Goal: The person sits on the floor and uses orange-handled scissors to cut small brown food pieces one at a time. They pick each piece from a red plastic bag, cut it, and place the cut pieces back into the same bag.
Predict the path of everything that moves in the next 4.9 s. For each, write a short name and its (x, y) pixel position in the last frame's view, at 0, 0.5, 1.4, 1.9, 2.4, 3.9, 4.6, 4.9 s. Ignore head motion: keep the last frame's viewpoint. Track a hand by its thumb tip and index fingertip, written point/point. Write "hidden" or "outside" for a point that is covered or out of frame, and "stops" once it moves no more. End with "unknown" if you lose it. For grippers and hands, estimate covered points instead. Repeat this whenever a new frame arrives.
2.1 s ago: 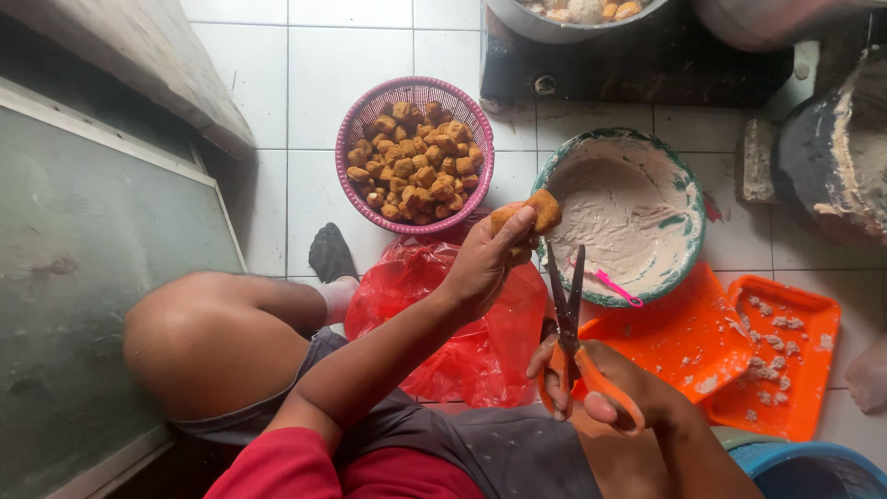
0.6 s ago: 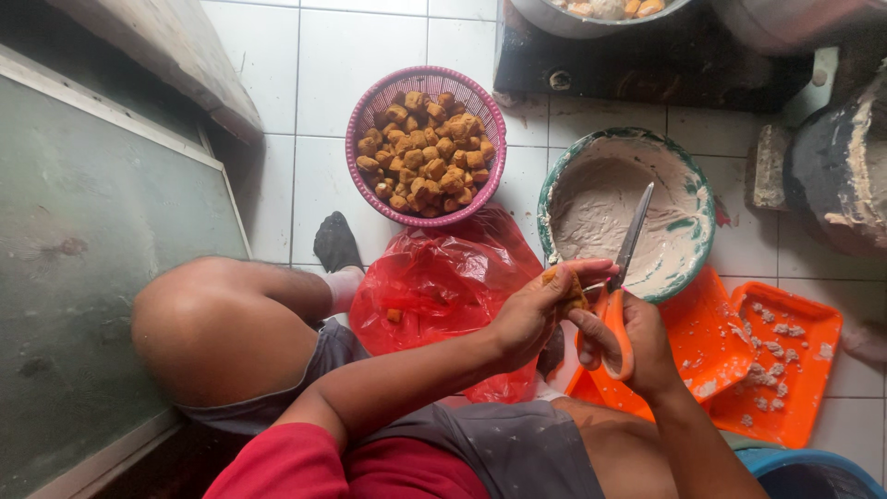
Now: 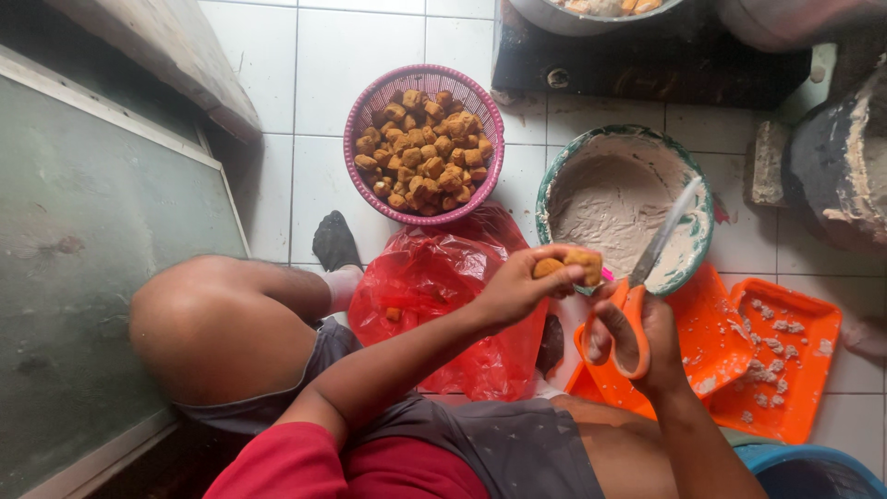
orange-handled scissors: (633, 284) (578, 344) (583, 319) (595, 298) (581, 320) (586, 312) (656, 299) (653, 297)
brown fried food piece: (585, 266) (555, 226) (579, 257) (487, 180) hidden hidden hidden hidden
brown fried food piece: (549, 270) (520, 239) (546, 246) (545, 228) (545, 213) (576, 258) hidden hidden
left hand: (578, 271)/(593, 253) (544, 233)/(561, 220) (545, 250)/(577, 235) (491, 193)/(500, 192) (532, 210)/(550, 198) (554, 254)/(563, 244) (456, 300)/(451, 307) (461, 258)/(456, 251)
right hand: (601, 308)/(592, 305) (613, 403)/(543, 374) (563, 362)/(557, 340) (578, 328)/(568, 325) (609, 375)/(550, 353) (570, 355)/(562, 338) (628, 326)/(619, 312) (625, 328)/(617, 314)

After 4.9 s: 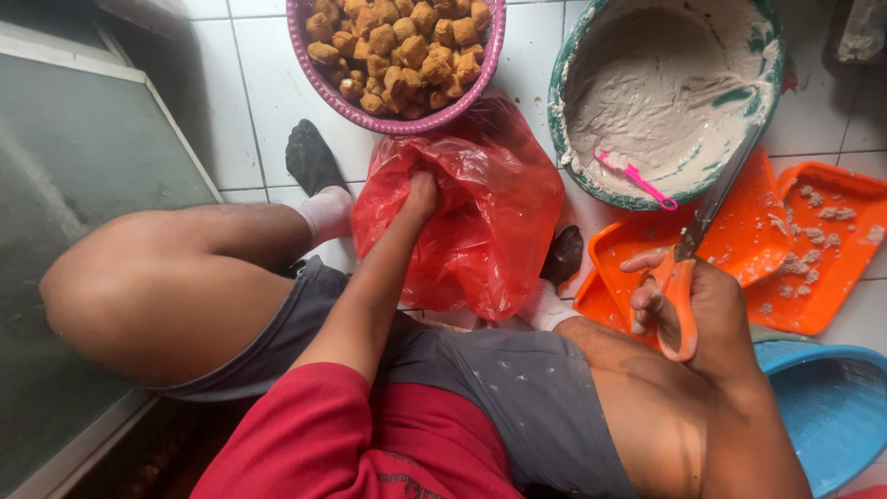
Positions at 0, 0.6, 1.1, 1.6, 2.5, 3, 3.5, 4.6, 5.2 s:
orange-handled scissors: (682, 252) (678, 249) (665, 256) (665, 267) (618, 336) (630, 315) (600, 277) (608, 316) (594, 338)
brown fried food piece: hidden hidden hidden hidden (617, 151) (645, 218) (621, 227) hidden hidden
brown fried food piece: hidden hidden hidden hidden hidden (597, 227) (577, 227) (542, 163) (568, 214)
left hand: (452, 187)/(446, 178) (446, 221)/(438, 204) (438, 250)/(436, 240) (443, 202)/(439, 197) (588, 158)/(623, 126) (635, 237)/(644, 212) (618, 228)/(637, 205) (525, 160)/(558, 145) (569, 237)/(589, 195)
right hand: (645, 292)/(635, 269) (638, 290)/(629, 269) (622, 295)/(614, 273) (622, 306)/(614, 283) (653, 438)/(580, 379) (625, 403)/(573, 337) (577, 321)/(573, 294) (643, 393)/(562, 336) (632, 423)/(554, 362)

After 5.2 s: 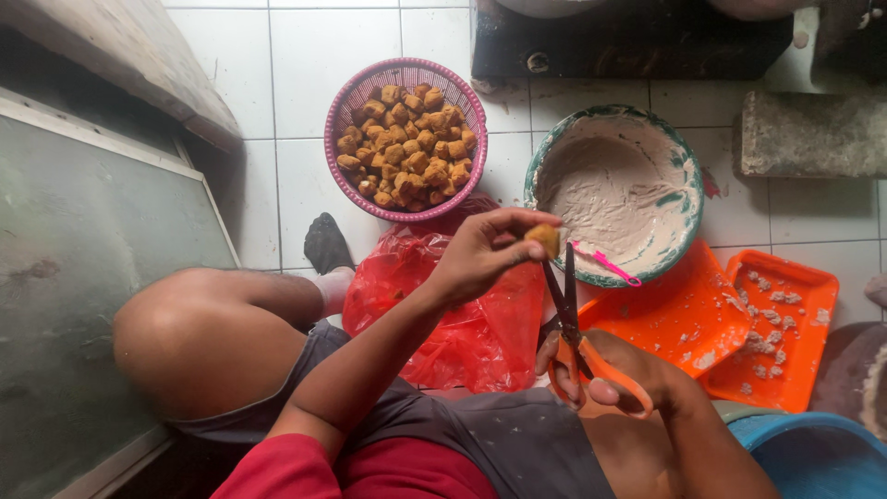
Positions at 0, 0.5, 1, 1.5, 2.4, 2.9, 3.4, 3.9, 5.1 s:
orange-handled scissors: (571, 335) (572, 318) (570, 301) (597, 288) (591, 289) (589, 293) (606, 288) (633, 275) (574, 321)
brown fried food piece: (543, 240) (558, 259) (545, 245) hidden hidden hidden hidden hidden hidden
brown fried food piece: hidden hidden hidden hidden hidden hidden (534, 264) (584, 274) (560, 259)
left hand: (545, 256)/(558, 227) (562, 276)/(559, 246) (533, 247)/(539, 218) (478, 246)/(480, 242) (451, 303)/(453, 289) (438, 323)/(438, 318) (532, 270)/(535, 263) (567, 269)/(583, 266) (558, 276)/(563, 258)
right hand: (603, 390)/(543, 369) (561, 362)/(550, 340) (563, 342)/(555, 330) (577, 328)/(570, 317) (572, 324)/(564, 313) (567, 334)/(562, 318) (571, 318)/(579, 307) (597, 294)/(591, 286) (562, 372)/(553, 349)

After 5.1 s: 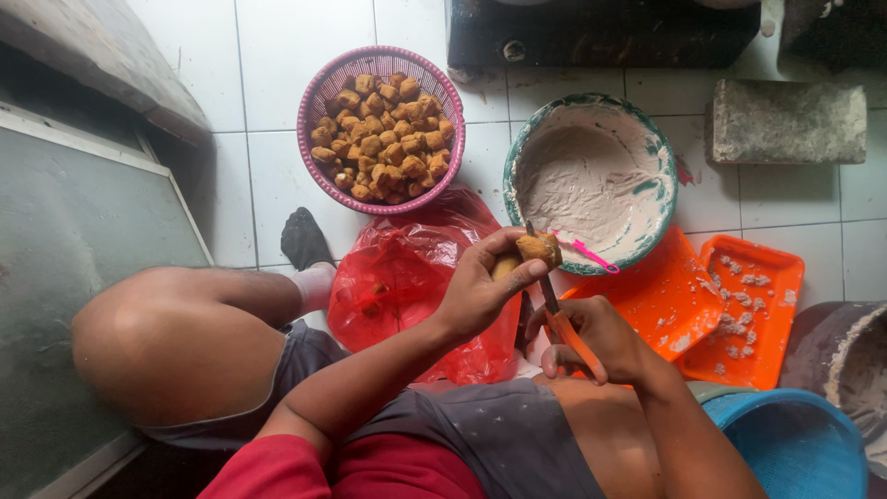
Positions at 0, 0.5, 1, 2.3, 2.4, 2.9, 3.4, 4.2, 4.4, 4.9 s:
orange-handled scissors: (554, 310) (570, 278) (600, 269) (548, 323) (547, 314) (549, 300) (557, 279) (580, 285) (575, 284) (573, 282)
brown fried food piece: (539, 249) (471, 174) hidden hidden hidden hidden hidden hidden hidden hidden
brown fried food piece: (506, 268) (459, 211) (565, 262) (529, 246) (534, 251) (528, 245) (502, 209) hidden hidden hidden
left hand: (538, 267)/(543, 248) (456, 174)/(475, 173) (555, 270)/(564, 239) (524, 260)/(524, 248) (526, 261)/(525, 249) (520, 247)/(528, 228) (487, 210)/(484, 205) (413, 282)/(406, 277) (407, 262)/(399, 255) (383, 281)/(379, 272)
right hand: (543, 362)/(534, 340) (548, 318)/(544, 310) (561, 285)/(568, 271) (551, 380)/(523, 353) (540, 372)/(529, 351) (539, 337)/(529, 327) (541, 315)/(538, 310) (555, 327)/(556, 312) (553, 323)/(552, 311) (553, 318)/(551, 310)

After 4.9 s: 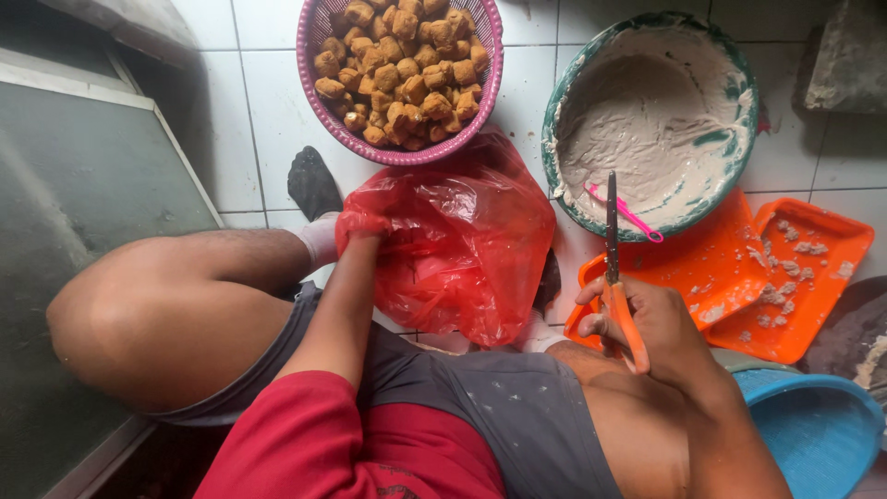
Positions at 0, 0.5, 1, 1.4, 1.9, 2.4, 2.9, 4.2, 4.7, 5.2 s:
orange-handled scissors: (613, 280) (604, 279) (612, 341) (602, 346) (595, 338) (583, 304) (585, 280) (584, 329) (580, 306) (600, 288)
brown fried food piece: hidden (510, 232) (566, 198) (566, 199) (577, 254) (575, 255) (545, 186) hidden hidden hidden
brown fried food piece: hidden hidden hidden (519, 216) (534, 259) (544, 269) hidden (558, 241) (564, 247) (480, 148)
left hand: (396, 240)/(391, 230) (508, 250)/(508, 238) (563, 208)/(593, 171) (560, 216)/(577, 187) (575, 274)/(576, 265) (585, 280)/(595, 255) (531, 196)/(551, 164) (560, 257)/(568, 240) (564, 260)/(580, 223) (482, 138)/(477, 128)
right hand: (584, 320)/(583, 308) (580, 323)/(578, 308) (662, 429)/(562, 366) (654, 437)/(554, 372) (618, 443)/(556, 381) (568, 341)/(560, 326) (563, 322)/(561, 305) (592, 422)/(542, 359) (567, 362)/(565, 337) (578, 329)/(574, 320)

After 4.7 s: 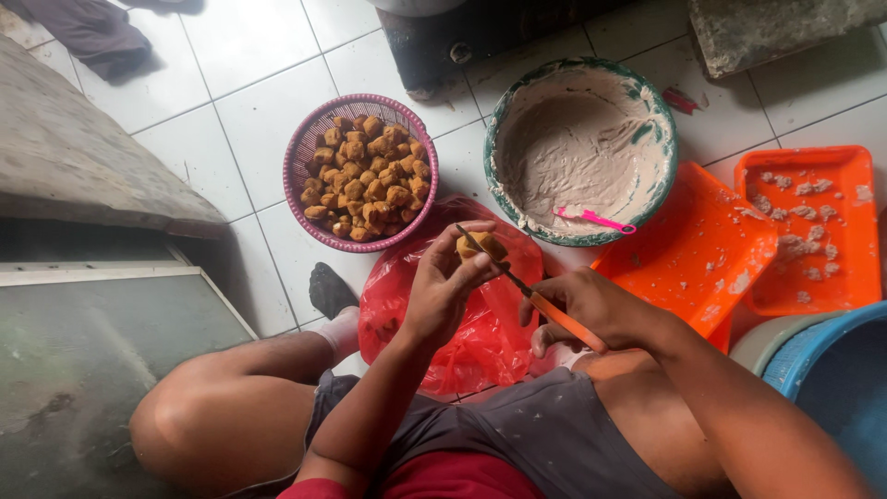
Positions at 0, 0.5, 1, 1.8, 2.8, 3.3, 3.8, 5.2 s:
orange-handled scissors: (532, 294) (542, 273) (563, 269) (584, 270) (544, 279) (522, 299) (531, 284) (551, 253)
brown fried food piece: (480, 248) (423, 206) hidden hidden hidden hidden hidden hidden
brown fried food piece: hidden hidden hidden hidden (463, 179) (466, 192) (495, 231) hidden
brown fried food piece: hidden hidden hidden hidden (434, 208) (436, 218) (463, 250) (479, 217)
left hand: (481, 257)/(487, 226) (419, 198)/(416, 193) (438, 320)/(435, 323) (442, 293)/(442, 292) (451, 185)/(470, 161) (454, 200)/(476, 181) (501, 249)/(497, 225) (458, 217)/(481, 203)
right hand: (538, 345)/(533, 326) (538, 314)/(535, 309) (557, 315)/(552, 301) (562, 315)/(568, 291) (543, 347)/(505, 303) (561, 372)/(521, 344) (529, 334)/(526, 319) (543, 300)/(528, 283)

